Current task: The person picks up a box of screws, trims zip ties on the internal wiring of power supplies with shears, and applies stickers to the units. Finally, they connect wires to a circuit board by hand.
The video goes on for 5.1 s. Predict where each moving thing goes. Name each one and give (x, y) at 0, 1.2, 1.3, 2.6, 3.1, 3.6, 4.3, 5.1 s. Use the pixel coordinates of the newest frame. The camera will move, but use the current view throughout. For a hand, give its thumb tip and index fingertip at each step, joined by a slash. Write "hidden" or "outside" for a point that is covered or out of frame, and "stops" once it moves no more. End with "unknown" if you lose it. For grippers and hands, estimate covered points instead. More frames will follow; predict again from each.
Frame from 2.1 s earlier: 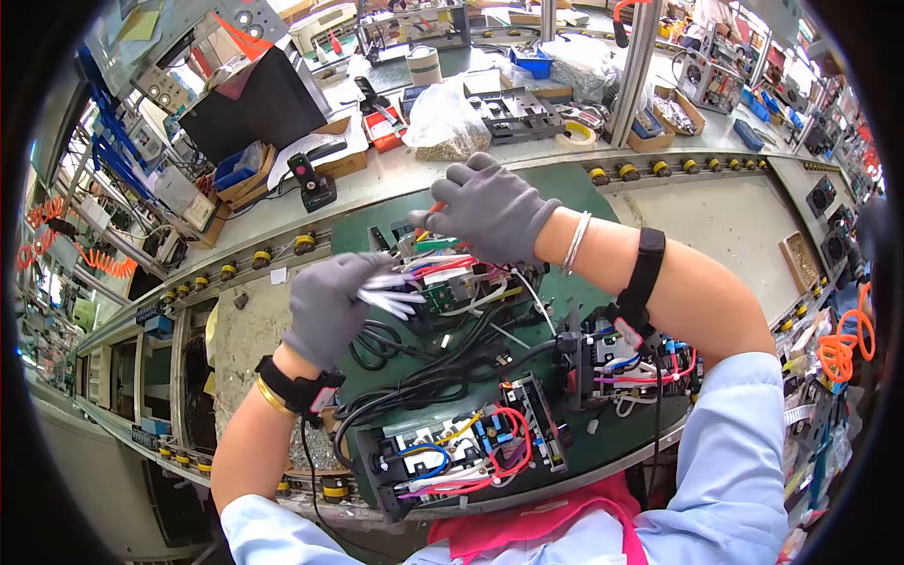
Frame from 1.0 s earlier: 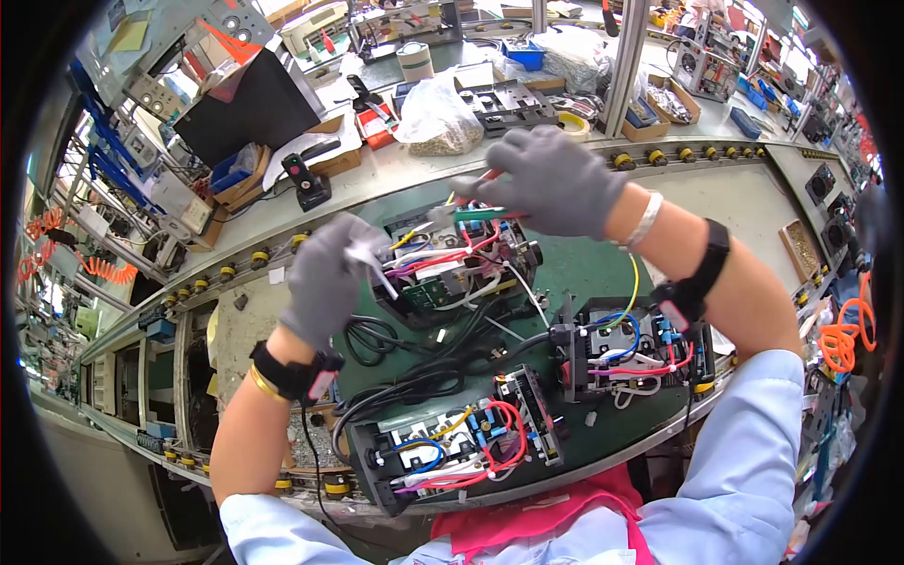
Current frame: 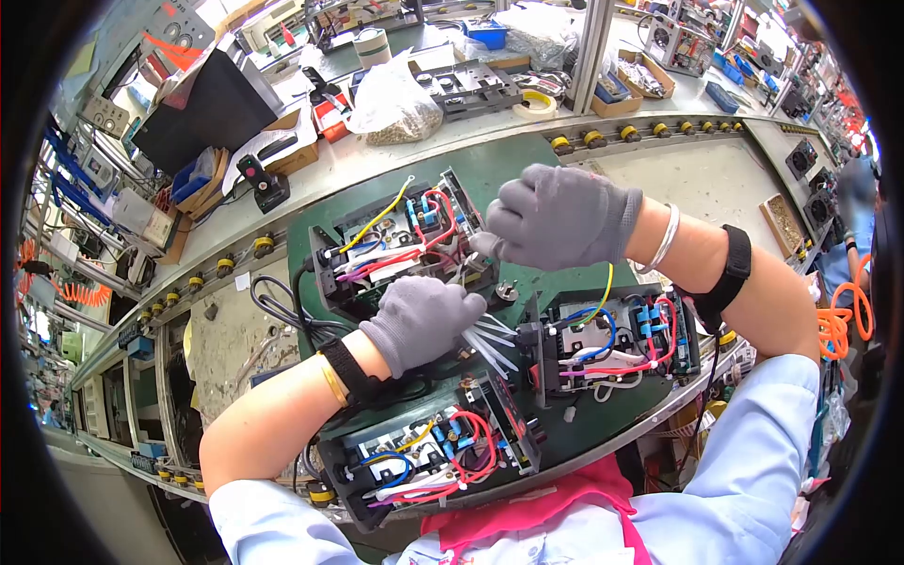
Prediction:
bunch of white zip tie offcuts: (486, 339) (461, 345) (460, 342) (440, 352) (151, 447) (267, 562) (297, 515) hidden
left hand: (455, 326)/(470, 307) (432, 335)/(463, 315) (433, 330)/(455, 311) (414, 339)/(425, 331) (152, 436)/(160, 414) (248, 554)/(262, 552) (301, 508)/(301, 509) (281, 492)/(285, 484)
right hand: (514, 247)/(498, 233) (457, 280)/(436, 273) (456, 280)/(433, 268) (440, 294)/(451, 280) (840, 369)/(867, 343) (757, 430)/(772, 409) (730, 417)/(735, 401) (706, 423)/(706, 410)

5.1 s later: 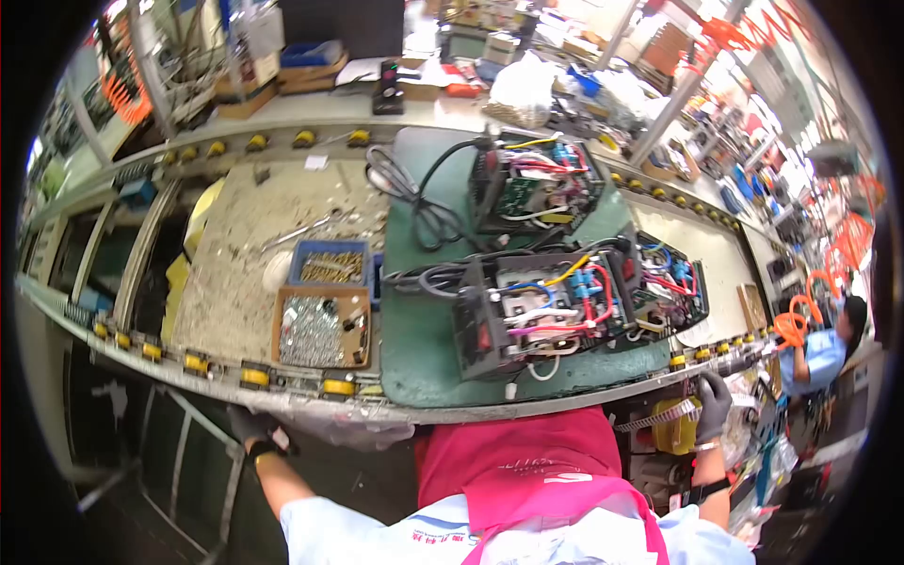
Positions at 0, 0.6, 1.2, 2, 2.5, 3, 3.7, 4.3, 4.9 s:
long purple-handled blade: hidden hidden hidden (675, 396) (686, 461) (645, 421) (699, 403) (652, 435) (643, 443)
yellow sheet of small round stickers: hidden hidden hidden hidden hidden (631, 371) (612, 349) stops
left hand: (232, 404)/(239, 397) (456, 296)/(455, 259) (561, 288)/(544, 265) (557, 290)/(551, 266) (632, 431)/(643, 413) (615, 391)/(627, 376) (602, 381)/(616, 352) (606, 383)/(621, 358) (609, 382)/(622, 358)
right hand: (702, 384)/(701, 375) (706, 315)/(691, 302) (723, 406)/(726, 395) (677, 423)/(677, 422) (701, 481)/(699, 475) (654, 389)/(653, 381) (662, 365)/(662, 358) (632, 404)/(629, 383) (626, 400)/(627, 377)

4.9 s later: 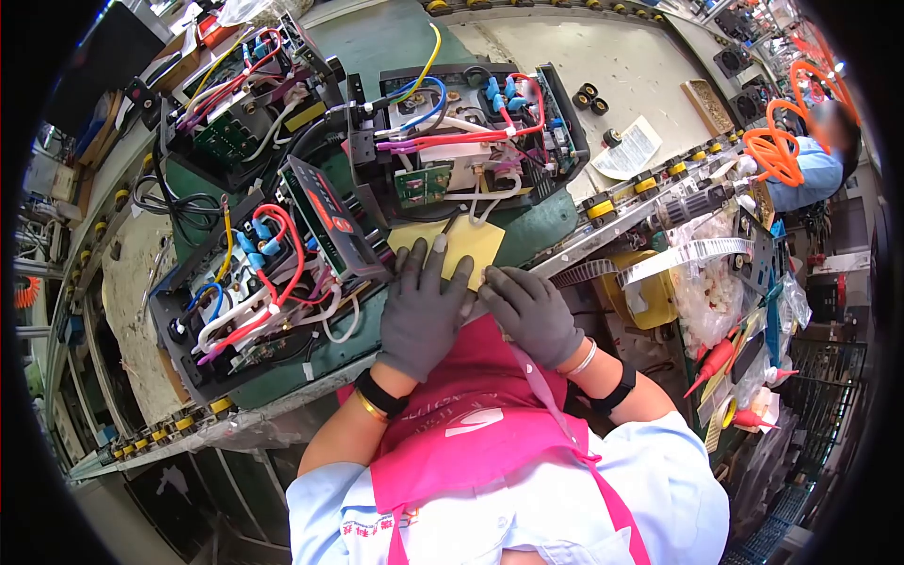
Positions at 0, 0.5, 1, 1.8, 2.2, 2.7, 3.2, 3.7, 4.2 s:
long purple-handled blade: (537, 379) (627, 62) outside (578, 360) (560, 379) (549, 380) (633, 222) (209, 152) (201, 150)
small green sticker: hidden hidden hidden hidden hidden hidden (494, 266) (159, 309) hidden
left hand: (461, 298)/(468, 260) (469, 296)/(470, 260) (471, 298)/(470, 262) (469, 295)/(470, 259) (469, 295)/(472, 259) (468, 295)/(472, 259) (469, 303)/(468, 264) (460, 315)/(467, 284) (462, 325)/(472, 295)
right hand: (501, 316)/(484, 287) (479, 72)/(446, 68) (378, 57)/(374, 75) (526, 305)/(498, 282) (514, 321)/(492, 306) (508, 319)/(492, 306) (530, 241)/(489, 227) (143, 299)/(151, 281) (153, 303)/(158, 296)

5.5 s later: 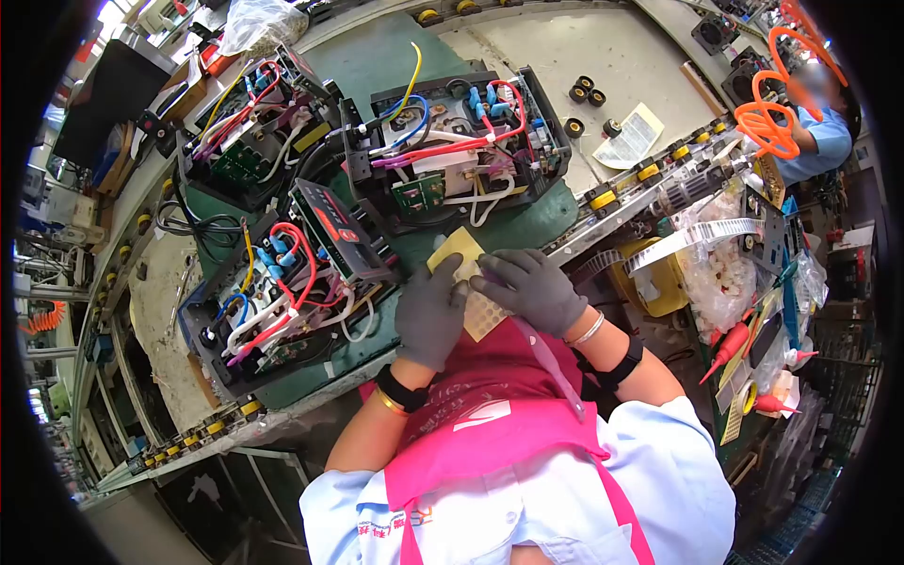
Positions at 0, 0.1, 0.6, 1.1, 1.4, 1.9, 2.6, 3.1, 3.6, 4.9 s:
long purple-handled blade: (545, 356) (546, 359) (544, 362) (611, 232) hidden (217, 43) (210, 44) outside (637, 431) (645, 317)
yellow sheet of small round stickers: (469, 282) (470, 284) (469, 283) (465, 307) (388, 373) (344, 386) (346, 384) (363, 387) (616, 334) hidden
small green sticker: hidden hidden hidden (486, 260) (275, 118) hidden hidden hidden hidden hidden
left hand: (461, 287)/(456, 256) (462, 290)/(456, 258) (460, 289)/(457, 257) (455, 312)/(451, 278) (385, 396)/(386, 372) (342, 404)/(337, 390) (339, 401)/(335, 389) (364, 415)/(364, 401) (598, 348)/(612, 335) (617, 293)/(634, 271)
right hand: (503, 295)/(475, 280) (503, 297)/(476, 284) (498, 299)/(471, 286) (506, 248)/(487, 246) (273, 37)/(278, 73) (173, 119)/(176, 124) (166, 119)/(173, 130) (259, 103)/(249, 81) (623, 367)/(634, 347) (635, 296)/(646, 276)

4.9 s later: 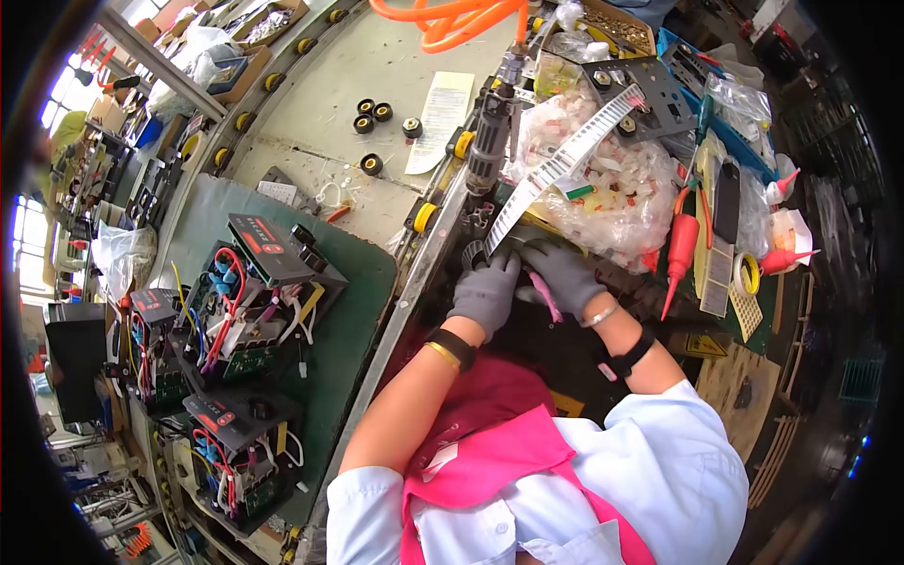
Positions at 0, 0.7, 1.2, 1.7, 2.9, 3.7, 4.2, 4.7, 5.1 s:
open black power supply: (158, 346) (158, 346) (158, 346) (163, 352) (142, 308) stops
open black power supply: (257, 299) (257, 299) (260, 297) (282, 280) (204, 257) stops
open black power supply: (237, 455) (237, 455) (237, 455) (237, 455) (242, 450) (226, 403) (198, 392) (201, 398) (201, 398)
long purple-handled blade: (545, 297) (554, 280) stops
yellow strip of silver labels: (439, 123) (439, 123) (439, 123) (439, 123) hidden (437, 113) (367, 127) (290, 441) (318, 502)
silver rectangular label: hidden hidden hidden hidden hidden hidden hidden (276, 420) (294, 478)
left hand: (502, 291)/(511, 255) (439, 428)/(434, 391) (154, 507)/(126, 487) (162, 413)/(123, 393) (235, 524)/(195, 496) (253, 433)/(212, 435) (210, 427)/(173, 429) (286, 465)/(287, 443) (305, 489)/(284, 468)
right hand: (521, 283)/(522, 253) (640, 300)/(634, 280) (293, 291)/(284, 243) (311, 268)/(322, 226) (265, 425)/(235, 390) (420, 152)/(424, 149) (352, 143)/(357, 131) (357, 507)/(338, 508) (293, 480)/(267, 474)

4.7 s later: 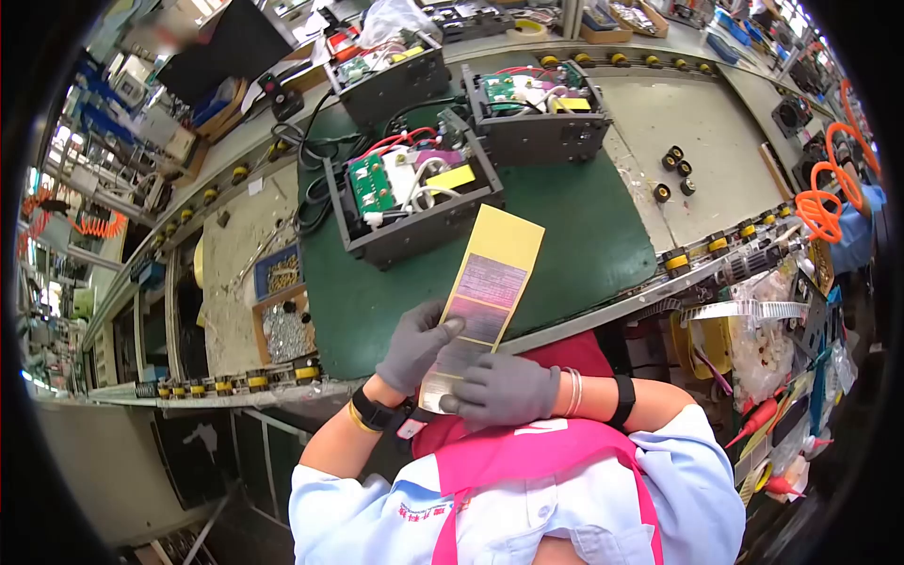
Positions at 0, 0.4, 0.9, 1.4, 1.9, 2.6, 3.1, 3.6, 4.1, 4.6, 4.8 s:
yellow strip of silver labels: (480, 308) (457, 382) (454, 368) (426, 384) (439, 382) (446, 383) (449, 381) (467, 358) (462, 371) (471, 338) (471, 335)
silver rectangular label: (493, 281) (474, 344) (470, 293) (419, 297) (438, 270) (438, 245) hidden hidden hidden hidden hidden
left hand: (461, 324)/(465, 307) (459, 360)/(459, 325) (442, 355)/(427, 309) (406, 329)/(436, 318) (412, 331)/(426, 337) (416, 340)/(429, 340) (420, 343)/(430, 340) (437, 383)/(439, 348) (428, 412)/(430, 389) (450, 366)/(447, 338) (461, 369)/(460, 341)
right hand: (474, 413)/(456, 401) (476, 345)/(458, 317) (482, 293)/(474, 296) (434, 341)/(429, 303) (437, 264)/(434, 260) (436, 237)/(436, 235) (459, 254)/(474, 263) (467, 329)/(455, 324) (479, 246)/(469, 238) (529, 338)/(517, 317) (482, 360)/(467, 325)

